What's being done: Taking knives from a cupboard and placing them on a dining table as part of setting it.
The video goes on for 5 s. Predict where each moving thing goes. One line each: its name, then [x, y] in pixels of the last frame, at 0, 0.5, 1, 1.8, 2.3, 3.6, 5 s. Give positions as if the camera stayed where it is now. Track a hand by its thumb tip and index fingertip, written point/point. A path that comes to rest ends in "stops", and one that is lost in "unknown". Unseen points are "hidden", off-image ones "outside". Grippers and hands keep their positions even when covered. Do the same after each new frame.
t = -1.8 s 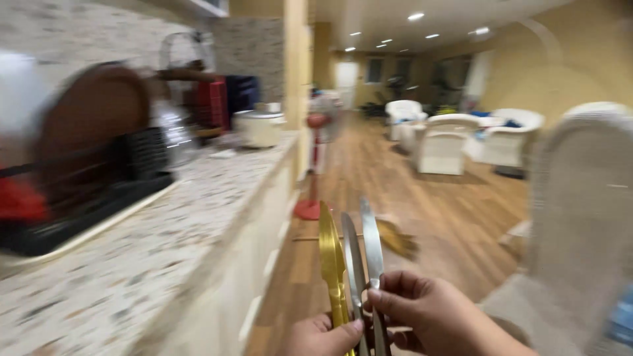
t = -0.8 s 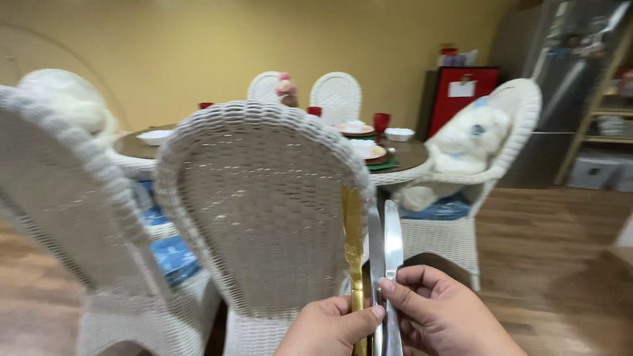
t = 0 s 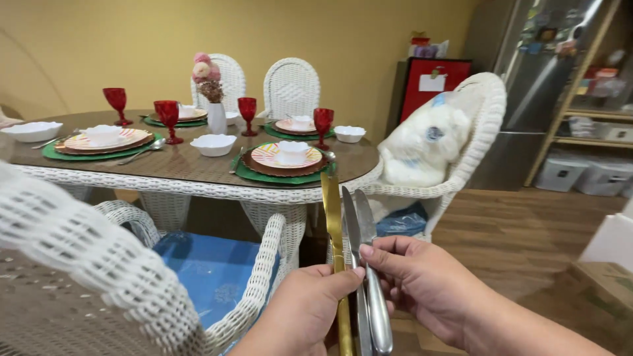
pair of gold knives: [337, 259] [306, 230] [241, 236] [227, 231] [208, 226] [201, 207] [202, 208]
silver table knife: [372, 267] [332, 219] [271, 215] [254, 219] [239, 214] [223, 223] [214, 225]
silver table knife: [356, 267] [318, 228] [255, 233] [242, 228] [219, 225] hidden hidden
left hand: [361, 271]/[374, 281] [324, 238]/[332, 243] [262, 243]/[271, 244] [250, 240]/[253, 240] [240, 232]/[233, 233] [216, 222]/[207, 228] [205, 231]/[193, 223]
right hand: [369, 249]/[367, 258] [330, 213]/[331, 221] [268, 212]/[272, 220] [250, 217]/[252, 223] [241, 211]/[240, 217] [233, 184]/[233, 185] [230, 197]/[235, 196]

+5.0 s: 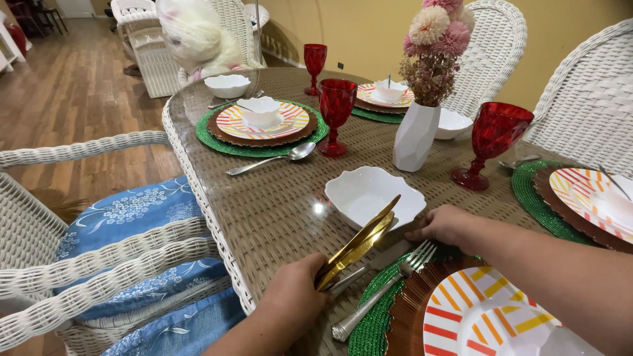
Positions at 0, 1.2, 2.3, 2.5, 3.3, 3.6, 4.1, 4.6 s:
pair of gold knives: [346, 257] [302, 264] [114, 250] outside hidden hidden hidden outside
silver table knife: hidden [314, 266] [148, 248] [9, 311] hidden hidden outside outside
left hand: [330, 299]/[324, 274] [320, 273]/[330, 283] [148, 270]/[175, 261] outside/[44, 298] unknown
right hand: [407, 239]/[418, 237] [409, 246]/[419, 240] [150, 322]/[169, 281] outside/[57, 333] unknown

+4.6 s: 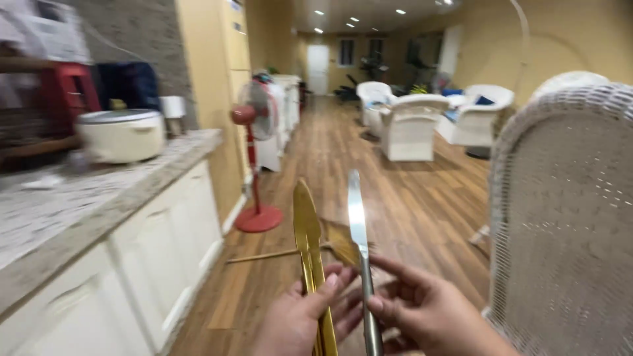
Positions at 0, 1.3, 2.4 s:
pair of gold knives: [314, 269] [562, 201] outside
silver table knife: [364, 262] outside outside
left hand: [327, 272]/[336, 268] [572, 206]/[574, 213] outside
right hand: [373, 298]/[367, 262] outside outside

